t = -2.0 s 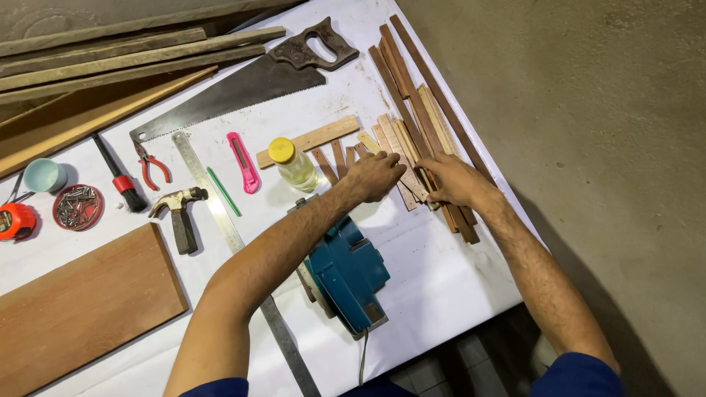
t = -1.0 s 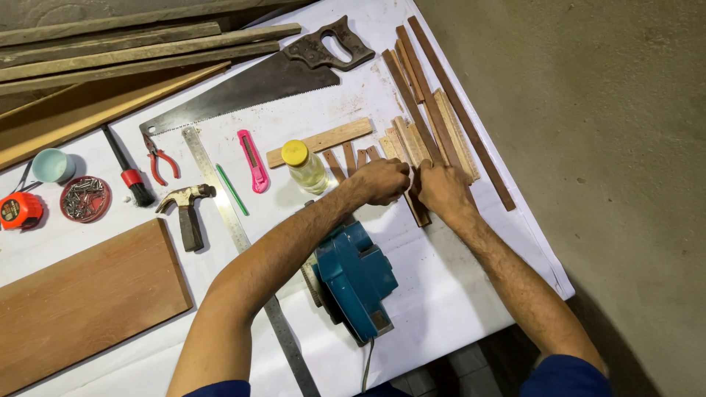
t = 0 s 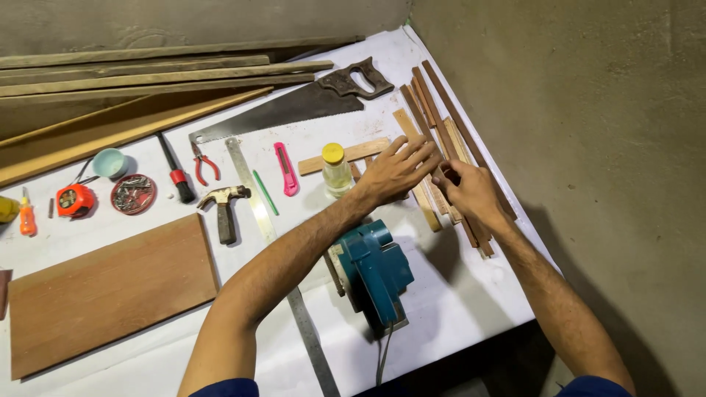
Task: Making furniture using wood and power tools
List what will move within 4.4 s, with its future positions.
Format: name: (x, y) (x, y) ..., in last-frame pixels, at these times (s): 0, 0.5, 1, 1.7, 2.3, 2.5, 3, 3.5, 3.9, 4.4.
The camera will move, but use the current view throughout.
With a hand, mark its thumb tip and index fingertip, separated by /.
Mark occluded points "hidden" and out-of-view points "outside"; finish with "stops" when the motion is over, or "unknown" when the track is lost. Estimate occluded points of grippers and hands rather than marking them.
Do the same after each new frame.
teal electric planer: (372, 270) (372, 270) (372, 270) (372, 270) (372, 270) (372, 270) (356, 274) (361, 281) (305, 288) (234, 301)
short pale wood strip: (417, 143) (331, 213) (182, 272) (127, 292) (108, 303) (108, 303) (108, 303) (108, 303) (108, 303) (128, 309)
left hand: (419, 172)/(436, 153) (342, 214)/(348, 202) (199, 278)/(193, 269) (135, 297)/(132, 284) (158, 295)/(157, 279) (204, 287)/(205, 270) (310, 276)/(314, 254) (321, 280)/(323, 260) (233, 287)/(232, 273) (150, 309)/(153, 299)
right hand: (437, 179)/(440, 175) (366, 221)/(363, 203) (216, 271)/(217, 260) (152, 291)/(150, 278) (178, 289)/(174, 269) (223, 280)/(218, 258) (332, 260)/(354, 243) (341, 269)/(346, 271) (283, 291)/(296, 291) (207, 311)/(214, 298)

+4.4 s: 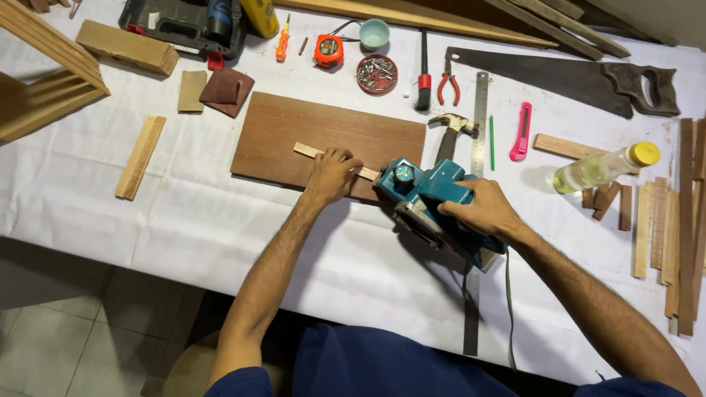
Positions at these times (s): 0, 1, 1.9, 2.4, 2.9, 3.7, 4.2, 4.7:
teal electric planer: (439, 212) (384, 176) (332, 153) (331, 141) (436, 182) (433, 187) (415, 175) (382, 166)
short pale wood strip: (336, 162) (317, 145) hidden hidden (350, 155) (356, 155) (337, 144) (305, 140)
left hand: (355, 173)/(359, 167) (291, 145)/(300, 128) (245, 132)/(254, 118) (264, 138)/(263, 133) (345, 153)/(348, 149) (352, 156)/(355, 150) (311, 135)/(315, 119) (281, 129)/(287, 117)
right hand: (444, 208)/(444, 200) (383, 166)/(388, 159) (323, 139)/(332, 134) (318, 126)/(326, 127) (434, 167)/(443, 172) (445, 185)/(448, 172) (424, 169)/(427, 156) (385, 159)/(390, 146)

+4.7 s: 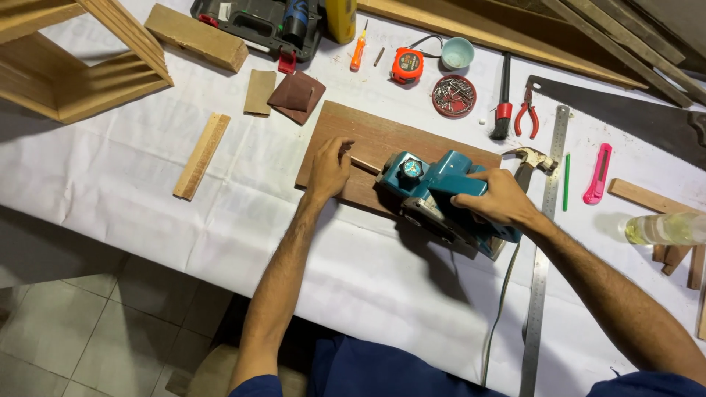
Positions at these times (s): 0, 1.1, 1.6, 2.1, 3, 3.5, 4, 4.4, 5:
teal electric planer: (443, 201) (378, 176) (365, 172) (441, 207) (531, 266) (503, 247) (453, 218) (419, 199) (389, 182)
short pale wood strip: (367, 167) hidden hidden (377, 169) (392, 174) (389, 175) (384, 175) (375, 164) (375, 164)
left hand: (345, 155)/(352, 142) (306, 147)/(315, 139) (299, 156)/(306, 148) (367, 175)/(370, 158) (425, 209)/(425, 203) (404, 202)/(411, 184) (382, 176)/(387, 168) (342, 158)/(348, 149) (323, 155)/(329, 144)
right hand: (460, 202)/(461, 185) (390, 175)/(396, 160) (370, 167)/(378, 159) (450, 201)/(455, 195) (540, 263)/(539, 251) (509, 245)/(507, 234) (461, 219)/(465, 205) (429, 199)/(433, 183) (397, 179)/(406, 166)

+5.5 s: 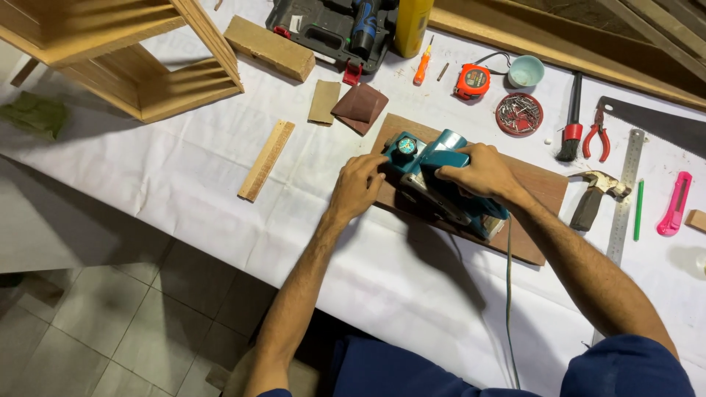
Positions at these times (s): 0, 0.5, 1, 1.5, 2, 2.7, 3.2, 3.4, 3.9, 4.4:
teal electric planer: (441, 182) (511, 205) (663, 314) outside outside outside stops
short pale wood strip: (428, 171) (428, 171) (428, 171) (428, 171) (428, 171) (428, 171) (428, 171) (428, 171) (467, 195) (450, 189)
left hand: (382, 176)/(385, 160) (473, 211)/(475, 173) (621, 290)/(641, 263) (683, 316)/outside (691, 313)/outside (696, 302)/outside (600, 264)/(626, 253) (562, 242)/(581, 230) (455, 186)/(463, 172) (435, 184)/(436, 178)
right hand: (442, 174)/(448, 168) (520, 196)/(524, 197) (697, 305)/(687, 311) outside outside outside (652, 287)/outside (609, 270)/(655, 255) (493, 214)/(507, 192) (466, 199)/(467, 190)

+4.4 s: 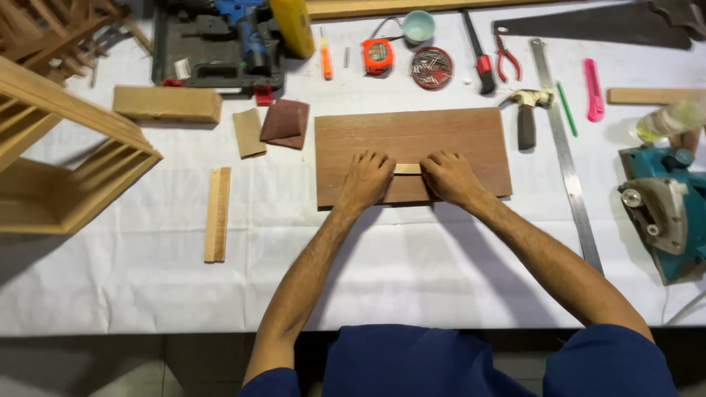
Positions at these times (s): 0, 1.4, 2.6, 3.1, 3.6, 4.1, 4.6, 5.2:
short pale wood strip: (407, 169) (245, 198) (219, 225) stops
left hand: (391, 171)/(390, 165) (255, 220)/(243, 215) (321, 185)/(311, 172) (483, 162)/(481, 144) outside outside outside outside
right hand: (425, 173)/(422, 165) (266, 185)/(251, 181) (349, 157)/(330, 147) (517, 148)/(515, 126) outside outside outside outside

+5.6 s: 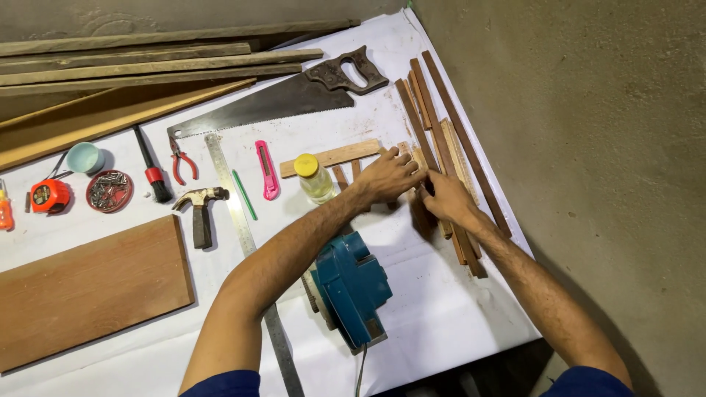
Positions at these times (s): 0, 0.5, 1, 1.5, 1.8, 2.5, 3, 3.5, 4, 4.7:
short pale wood strip: (417, 171) (399, 202) (279, 253) (144, 304) (101, 299) (94, 284) (84, 292) (69, 298) stops
left hand: (405, 187)/(425, 169) (394, 212)/(393, 202) (272, 272)/(262, 261) (136, 320)/(121, 312) (88, 312)/(77, 306) (80, 298)/(74, 289) (80, 299)/(74, 289) (132, 302)/(129, 289) (254, 299)/(256, 277) (312, 286)/(313, 257)
right hand: (423, 193)/(427, 186) (403, 217)/(413, 215) (288, 258)/(300, 254) (150, 319)/(146, 302) (107, 311)/(103, 297) (92, 293)/(92, 282) (103, 296)/(100, 281) (161, 293)/(153, 276) (295, 280)/(304, 251) (311, 273)/(317, 283)

